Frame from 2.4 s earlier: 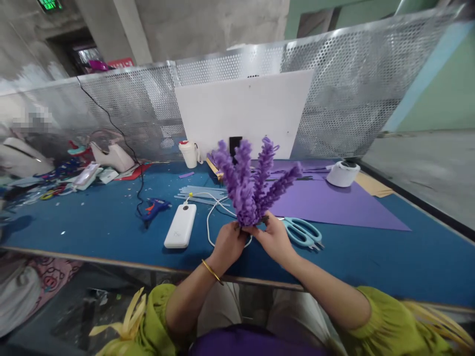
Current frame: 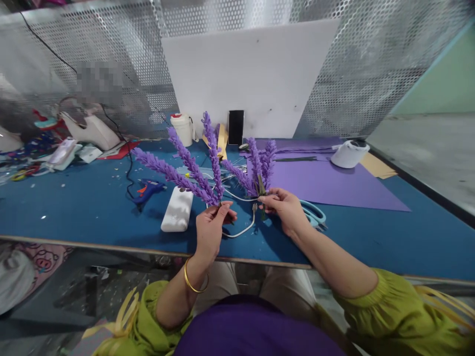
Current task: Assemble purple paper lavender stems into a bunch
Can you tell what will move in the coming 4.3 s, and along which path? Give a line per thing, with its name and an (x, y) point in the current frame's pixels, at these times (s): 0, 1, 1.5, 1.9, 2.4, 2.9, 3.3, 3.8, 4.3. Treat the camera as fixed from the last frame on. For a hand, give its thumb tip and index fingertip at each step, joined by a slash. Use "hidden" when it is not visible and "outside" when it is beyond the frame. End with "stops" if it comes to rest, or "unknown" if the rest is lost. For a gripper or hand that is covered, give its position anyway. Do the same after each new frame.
purple paper lavender bunch with long spikes: (193, 173) (204, 171) (250, 176) (258, 166) (194, 138) (203, 149) stops
purple paper lavender bunch with green leaves: (255, 175) (263, 179) (263, 179) (259, 178) (255, 177) (256, 177) (261, 172) (262, 147) (248, 144)
left hand: (229, 204)/(232, 205) (236, 207)/(238, 208) (262, 224)/(259, 243) (251, 212)/(252, 217) (200, 158)/(199, 163) (207, 162)/(199, 165) (206, 161)/(206, 162) (262, 183)/(259, 192) (259, 179)/(256, 180)
right hand: (258, 197)/(267, 193) (275, 217)/(266, 211) (252, 213)/(254, 220) (255, 210)/(257, 207) (257, 204)/(265, 213) (256, 206)/(265, 210) (261, 196)/(270, 205) (256, 183)/(263, 194) (248, 191)/(254, 198)

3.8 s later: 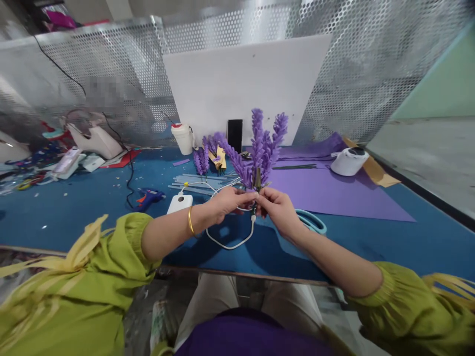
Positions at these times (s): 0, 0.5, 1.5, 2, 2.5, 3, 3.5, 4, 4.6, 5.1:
purple paper lavender bunch with green leaves: (258, 158) (244, 155) (196, 145) (193, 156) stops
purple paper strip: (304, 159) (304, 159) (304, 159) (304, 159) (304, 159) (292, 156) (284, 158) (288, 132) (272, 219) (279, 238)
white power bank: (179, 208) (179, 208) (179, 208) (179, 208) (179, 208) (179, 208) (179, 208) (179, 208) (175, 216) (170, 211)
white charging cable: (209, 232) (209, 232) (209, 232) (209, 232) (209, 232) (209, 232) (209, 232) (209, 232) (209, 232) (202, 214)
left hand: (258, 194)/(256, 202) (255, 189)/(253, 191) (204, 165)/(206, 166) (214, 189)/(213, 187) (234, 233)/(239, 235) (234, 230)/(238, 236) (236, 232)/(241, 238) (237, 234)/(241, 238) (196, 224)/(176, 208) (174, 222)/(158, 203)
right hand: (252, 194)/(260, 205) (244, 202)/(251, 209) (287, 204)/(281, 204) (304, 174)/(300, 174) (285, 159)/(284, 158) (279, 162)/(282, 160) (274, 161)/(273, 159) (297, 133)/(295, 132) (296, 211)/(291, 209) (276, 227)/(273, 224)

